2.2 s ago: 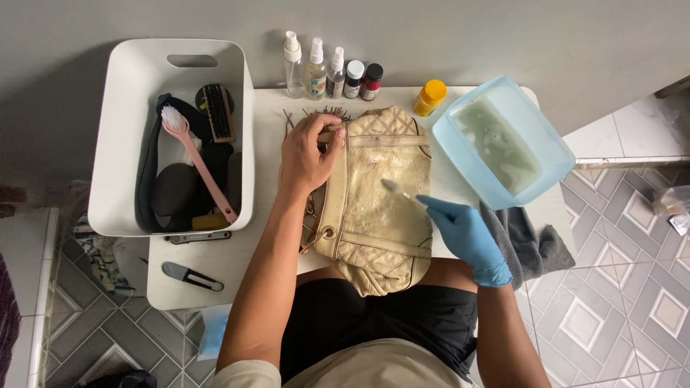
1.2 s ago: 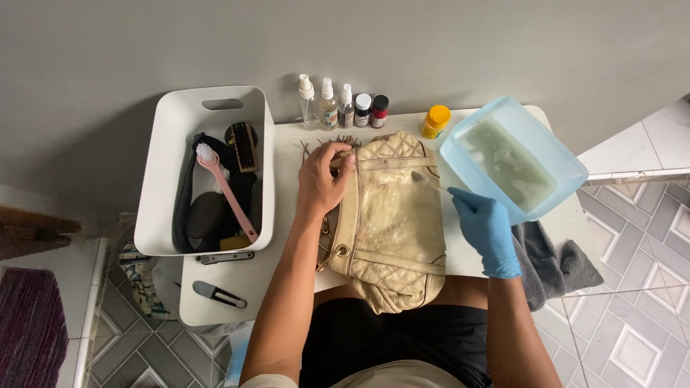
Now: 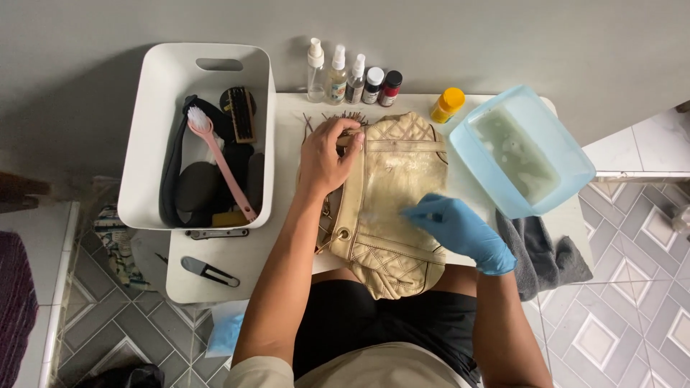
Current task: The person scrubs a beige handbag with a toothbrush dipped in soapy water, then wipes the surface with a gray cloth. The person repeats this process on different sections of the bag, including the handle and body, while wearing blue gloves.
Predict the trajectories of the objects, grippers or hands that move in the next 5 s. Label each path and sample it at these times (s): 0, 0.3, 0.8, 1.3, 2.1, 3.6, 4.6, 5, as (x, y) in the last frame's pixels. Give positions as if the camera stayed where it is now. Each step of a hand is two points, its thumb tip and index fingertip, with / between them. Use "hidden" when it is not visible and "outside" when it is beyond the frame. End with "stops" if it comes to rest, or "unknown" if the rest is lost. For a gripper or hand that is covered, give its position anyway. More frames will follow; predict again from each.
toothbrush: (403, 213) (407, 207) (398, 226) (410, 239) (399, 182) (419, 226) (452, 255) (466, 240)
left hand: (361, 134)/(356, 128) (360, 134)/(356, 129) (361, 134)/(357, 128) (361, 134)/(357, 129) (350, 131)/(358, 128) (335, 130)/(353, 130) stops
right hand: (413, 221)/(402, 215) (415, 215)/(411, 212) (406, 230)/(401, 224) (426, 239)/(421, 238) (403, 198)/(402, 192) (429, 230)/(425, 226) (473, 266)/(467, 261) (481, 260)/(477, 248)

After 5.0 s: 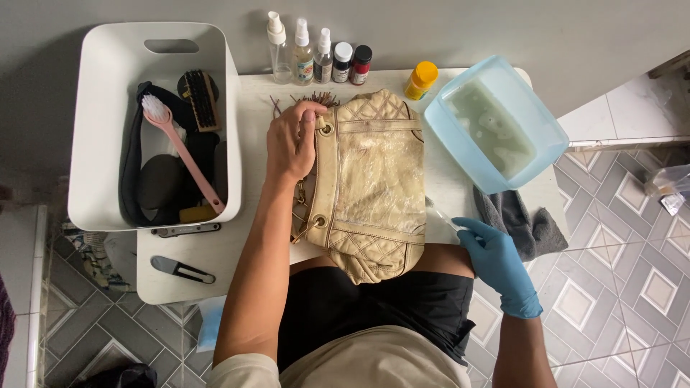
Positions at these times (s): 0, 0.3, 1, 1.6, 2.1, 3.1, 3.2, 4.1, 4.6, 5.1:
toothbrush: (445, 218) (441, 204) (425, 169) (418, 165) (410, 158) (462, 102) stops
gray cloth: (522, 224) (522, 224) (522, 224) (522, 224) (522, 224) (522, 224) (522, 224) (522, 224) (532, 244) (414, 169)
right hand: (461, 237)/(456, 226) (461, 222)/(456, 208) (445, 187)/(437, 172) (437, 183)/(431, 168) (427, 176)/(422, 162) (530, 127)/(548, 94) (582, 153)/(604, 122) (550, 250)/(549, 258) (570, 267)/(558, 263) (362, 166)/(360, 156)

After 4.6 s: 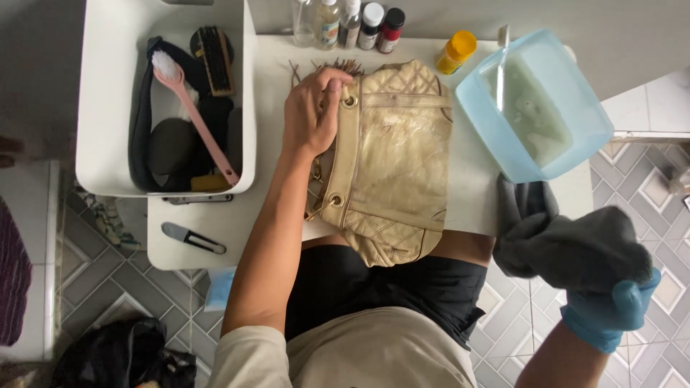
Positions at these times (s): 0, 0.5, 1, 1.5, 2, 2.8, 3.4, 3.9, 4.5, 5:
gray cloth: (571, 244) (445, 150) (467, 159) (463, 167) (454, 169) (452, 157) (462, 188) (481, 171) (605, 253) (567, 223)
left hand: (335, 81)/(349, 81) (321, 82)/(345, 81) (340, 85)/(328, 101) unknown
right hand: (601, 267)/(587, 262) (386, 142)/(384, 131) (396, 138)/(374, 108) (370, 151)/(363, 113) (403, 195)/(386, 195) (399, 186)/(377, 183) (495, 220)/(467, 195) (423, 176)/(414, 147) (660, 291)/(672, 266) (631, 253)/(655, 240)

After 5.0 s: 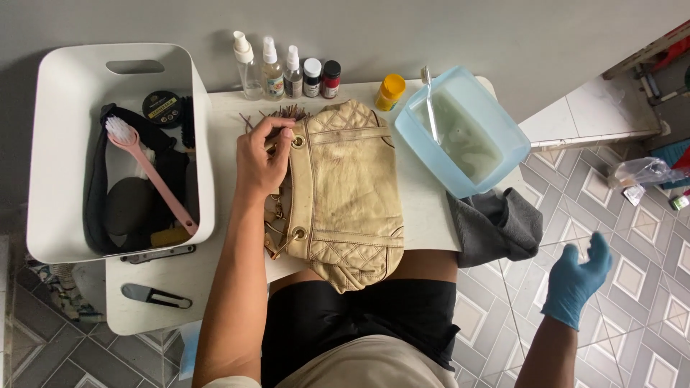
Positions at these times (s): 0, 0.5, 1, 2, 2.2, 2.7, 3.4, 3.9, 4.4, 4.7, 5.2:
toothbrush: (431, 108) (431, 108) (439, 93) (372, 192) (359, 203) (374, 190) (408, 215) (393, 183) (367, 219) (374, 216) (374, 186)
right hand: (572, 247)/(588, 233) (441, 123)/(443, 107) (444, 110)/(446, 106) (402, 200)/(390, 191) (383, 214)/(368, 203) (397, 204)/(386, 193) (425, 238)/(416, 223) (409, 206)/(402, 191) (397, 226)/(382, 214) (399, 224)/(386, 212) (389, 206)/(378, 193)

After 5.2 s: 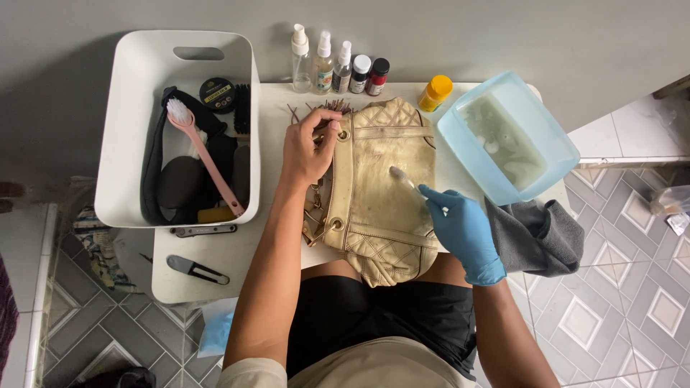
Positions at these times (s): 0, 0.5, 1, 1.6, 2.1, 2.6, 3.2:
toothbrush: (413, 186) (435, 245) (407, 246) (497, 150) (423, 137) (387, 156) (452, 144)
right hand: (424, 209)/(414, 194) (453, 256)/(441, 245) (431, 267)/(420, 250) (516, 158)/(509, 146) (424, 162)/(421, 142) (402, 179)/(398, 157) (444, 179)/(449, 154)

